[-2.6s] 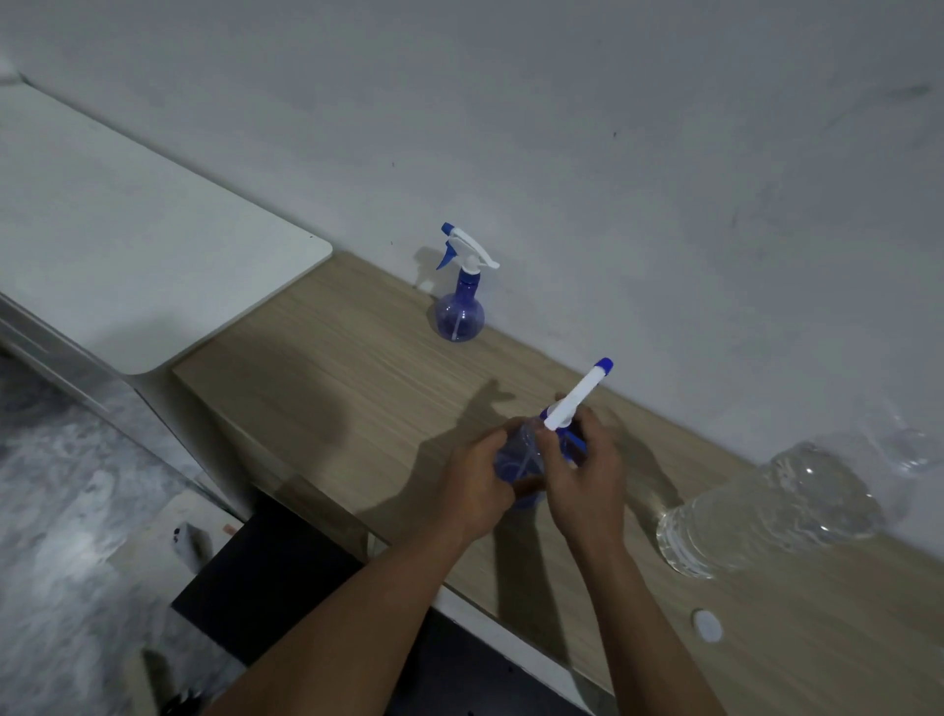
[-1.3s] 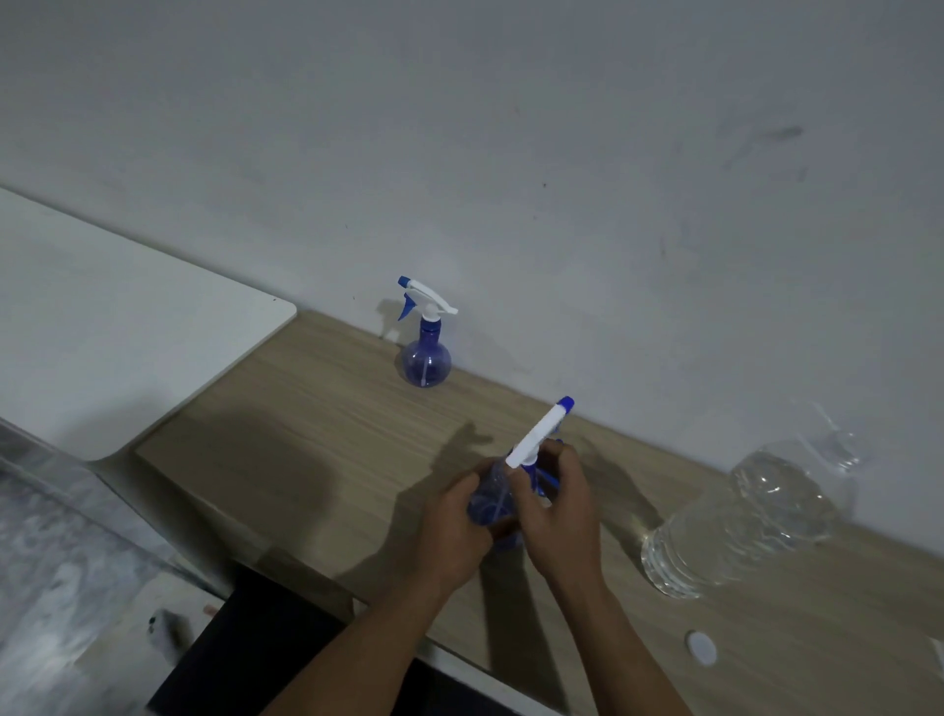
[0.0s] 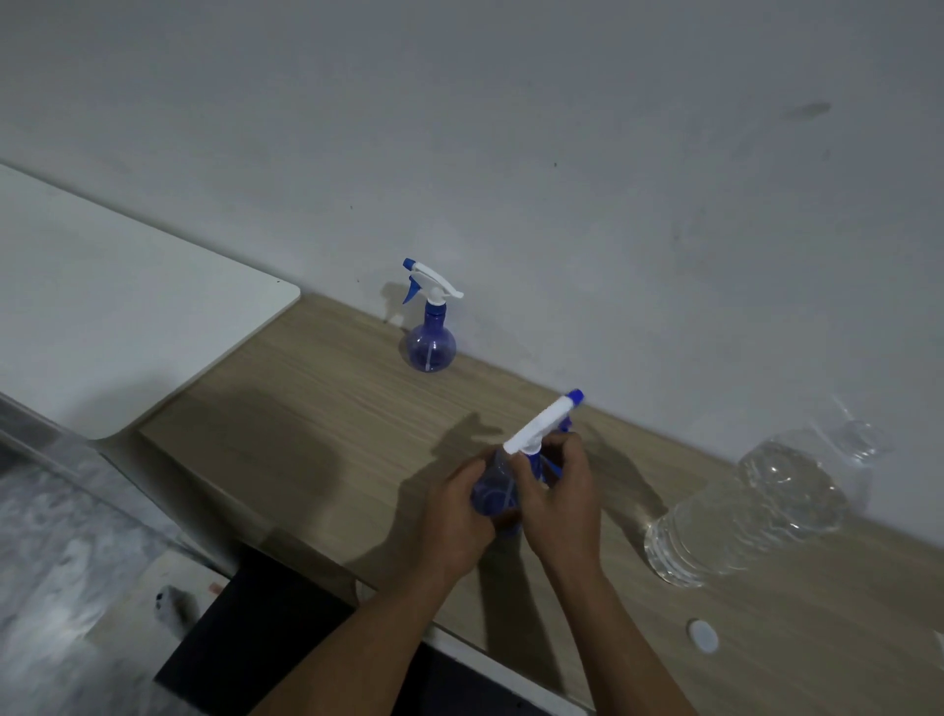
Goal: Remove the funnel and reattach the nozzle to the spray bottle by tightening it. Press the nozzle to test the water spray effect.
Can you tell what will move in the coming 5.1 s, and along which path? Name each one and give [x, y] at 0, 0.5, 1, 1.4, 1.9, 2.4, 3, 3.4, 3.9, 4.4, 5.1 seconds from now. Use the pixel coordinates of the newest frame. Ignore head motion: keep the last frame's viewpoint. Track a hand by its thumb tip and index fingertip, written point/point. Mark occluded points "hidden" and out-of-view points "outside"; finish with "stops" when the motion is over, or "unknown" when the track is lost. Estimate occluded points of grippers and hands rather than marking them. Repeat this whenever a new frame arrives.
tapered blue spray bottle: [499, 487] [497, 486] [500, 487] [499, 487] [517, 502] [459, 666] [450, 700] [459, 708] [454, 708] [468, 714] outside
white spray nozzle with dark blue tip: [541, 424] [541, 420] [542, 424] [543, 423] [576, 423] [426, 483] [414, 523] [415, 527] [424, 535] [423, 550] [425, 582]
left hand: [514, 508]/[513, 454] [511, 509]/[510, 462] [526, 510]/[511, 457] [509, 502]/[507, 455] [499, 517]/[481, 467] [321, 471]/[297, 443] [309, 481]/[288, 446] [308, 485]/[289, 449] [308, 488]/[290, 453] [309, 490]/[290, 456] [302, 500]/[284, 464]
right hand: [512, 452]/[529, 441] [513, 455]/[523, 439] [512, 452]/[526, 438] [516, 446]/[520, 442] [543, 439]/[565, 411] [405, 502]/[409, 515] [393, 545]/[396, 542] [382, 534]/[398, 558] [399, 536]/[414, 578] [394, 561]/[412, 578] [397, 574]/[419, 623]

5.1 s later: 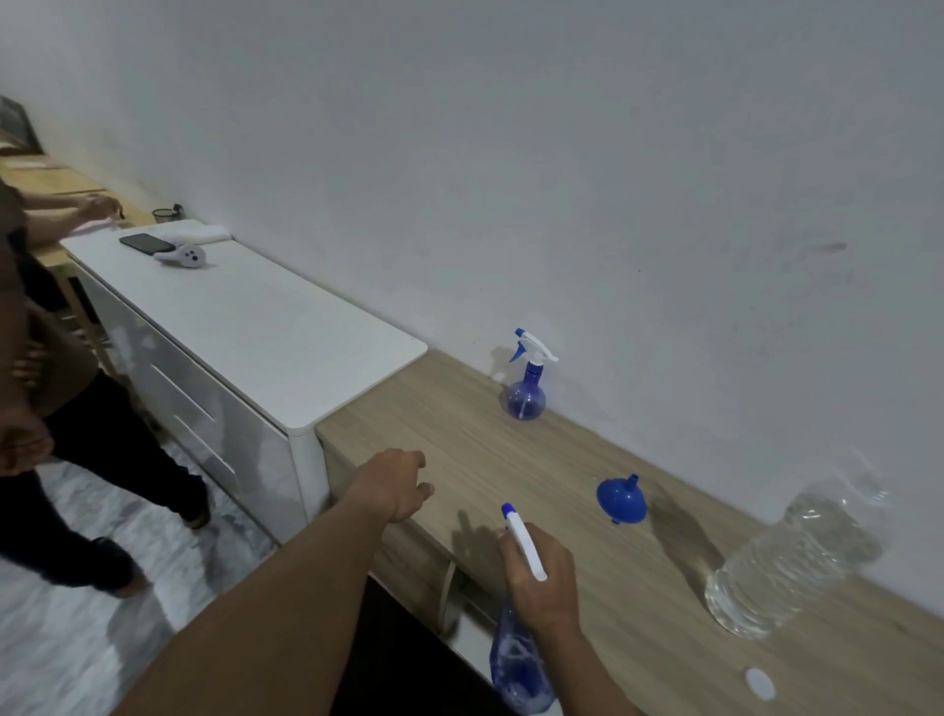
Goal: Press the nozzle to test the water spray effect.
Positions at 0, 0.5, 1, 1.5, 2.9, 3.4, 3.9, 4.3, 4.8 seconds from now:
tapered blue spray bottle: [519, 654] [503, 690] [483, 671] [485, 676] [515, 675] [500, 651] [494, 656] [506, 696] [517, 696]
white spray nozzle with dark blue tip: [524, 542] [507, 571] [500, 567] [497, 559] [510, 531] [516, 537] [508, 552] [494, 549] [503, 539]
right hand: [503, 534]/[518, 567] [485, 563]/[495, 597] [474, 551]/[484, 580] [476, 545]/[487, 581] [493, 519]/[512, 565] [496, 521]/[508, 563] [486, 533]/[494, 570] [478, 538]/[499, 577] [491, 527]/[499, 566]

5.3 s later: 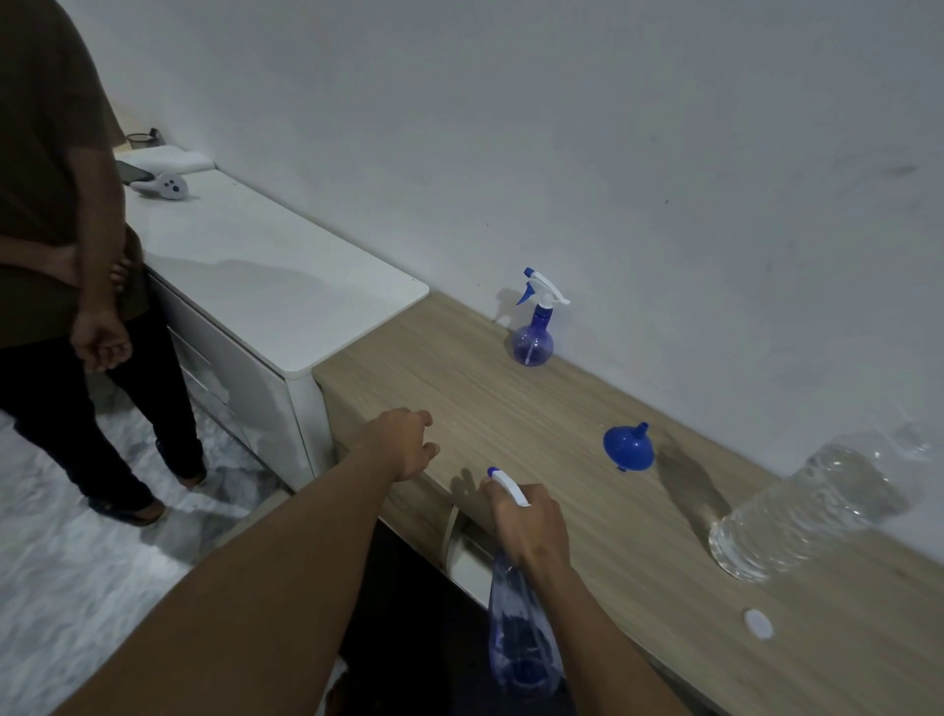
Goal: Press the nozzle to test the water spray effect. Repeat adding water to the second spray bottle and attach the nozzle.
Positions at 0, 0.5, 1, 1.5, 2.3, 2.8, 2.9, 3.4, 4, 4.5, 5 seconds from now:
tapered blue spray bottle: [522, 632] [530, 632] [519, 525] [559, 405] [584, 366] [598, 364] stops
white spray nozzle with dark blue tip: [507, 487] [514, 487] [537, 412] [579, 329] [609, 302] stops
round blue spray bottle: [533, 343] [533, 343] [533, 343] [533, 343] [533, 343] [531, 339] [528, 329] [528, 376] [603, 497] [613, 505] [612, 505]
white spray nozzle with lighter blue trigger: [544, 288] [544, 288] [544, 288] [544, 288] [544, 288] [536, 282] [534, 286] [541, 321] [636, 459] [648, 468] [647, 462]
left hand: [437, 442]/[425, 416] [441, 441]/[428, 415] [464, 437]/[457, 413] [545, 401]/[547, 373] [564, 372]/[564, 352] [534, 347]/[535, 336] [531, 345]/[528, 325] [537, 385]/[537, 373] [589, 506]/[616, 488] [602, 518]/[634, 493] [605, 522]/[639, 482]
right hand: [493, 474]/[500, 511] [500, 474]/[508, 502] [523, 420]/[523, 432] [574, 337]/[572, 327] [608, 295]/[626, 274] [542, 294]/[545, 275] [543, 295]/[541, 292] [548, 324]/[546, 327] [624, 482]/[625, 473] [628, 486]/[642, 487] [637, 491]/[646, 473]

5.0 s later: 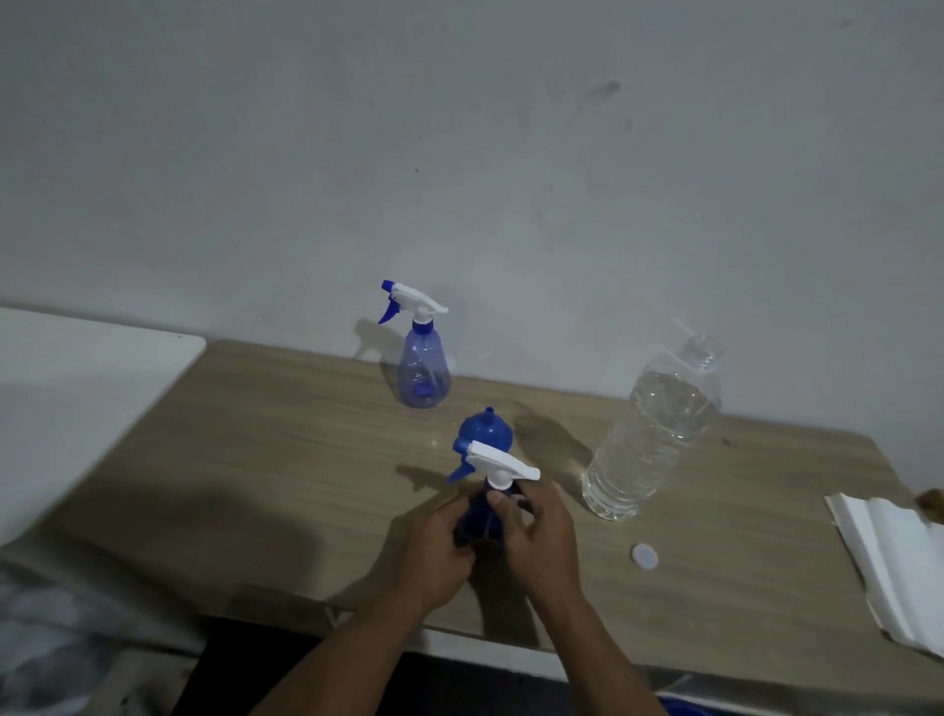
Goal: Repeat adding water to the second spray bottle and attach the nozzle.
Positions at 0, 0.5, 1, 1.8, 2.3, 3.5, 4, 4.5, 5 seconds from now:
round blue spray bottle: [479, 521] [474, 522] [470, 511] [467, 510] [480, 514] [459, 509] stops
white spray nozzle with lighter blue trigger: [496, 462] [495, 478] [493, 471] [489, 469] [537, 386] [525, 504] [526, 513] stops
blue plastic funnel: [485, 433] [485, 433] [485, 433] [485, 433] [485, 433] [485, 433] [480, 431] [497, 406] [458, 423]
left hand: [477, 545]/[496, 484] [469, 543]/[488, 510] [470, 543]/[480, 494] [463, 539]/[479, 482] [476, 548]/[478, 490] [469, 544]/[459, 482] [462, 541]/[460, 486] [467, 545]/[462, 484] [461, 544]/[456, 499]
right hand: [496, 498]/[496, 477] [493, 500]/[505, 470] [489, 487]/[494, 468] [491, 486]/[502, 438] [527, 413]/[562, 362] [524, 509]/[544, 506] [468, 462]/[495, 405] [480, 428]/[507, 388] [506, 420]/[501, 428]

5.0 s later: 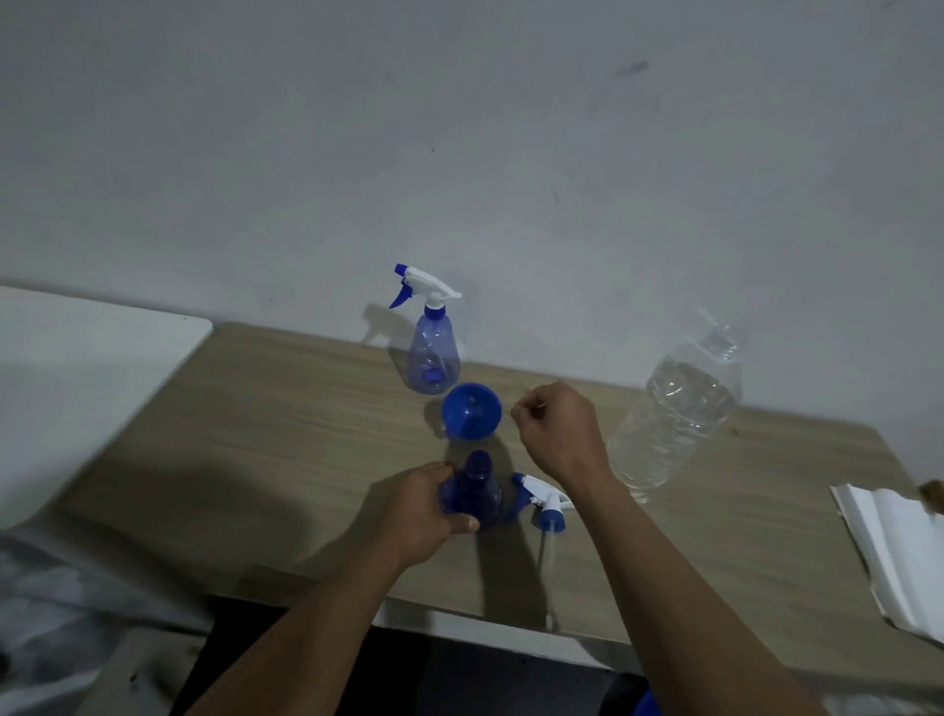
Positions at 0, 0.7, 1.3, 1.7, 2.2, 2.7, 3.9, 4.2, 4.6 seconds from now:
blue plastic funnel: [472, 410] [488, 371] [502, 376] [512, 394] [505, 421] [485, 436] [467, 451] [466, 450] [458, 448]
right hand: [521, 408]/[515, 416] [469, 387]/[503, 350] [505, 395]/[507, 388] [502, 425]/[513, 394] [486, 457]/[524, 364] [473, 470]/[486, 392] [439, 482]/[480, 402] [447, 473]/[485, 400] [450, 460]/[503, 395]

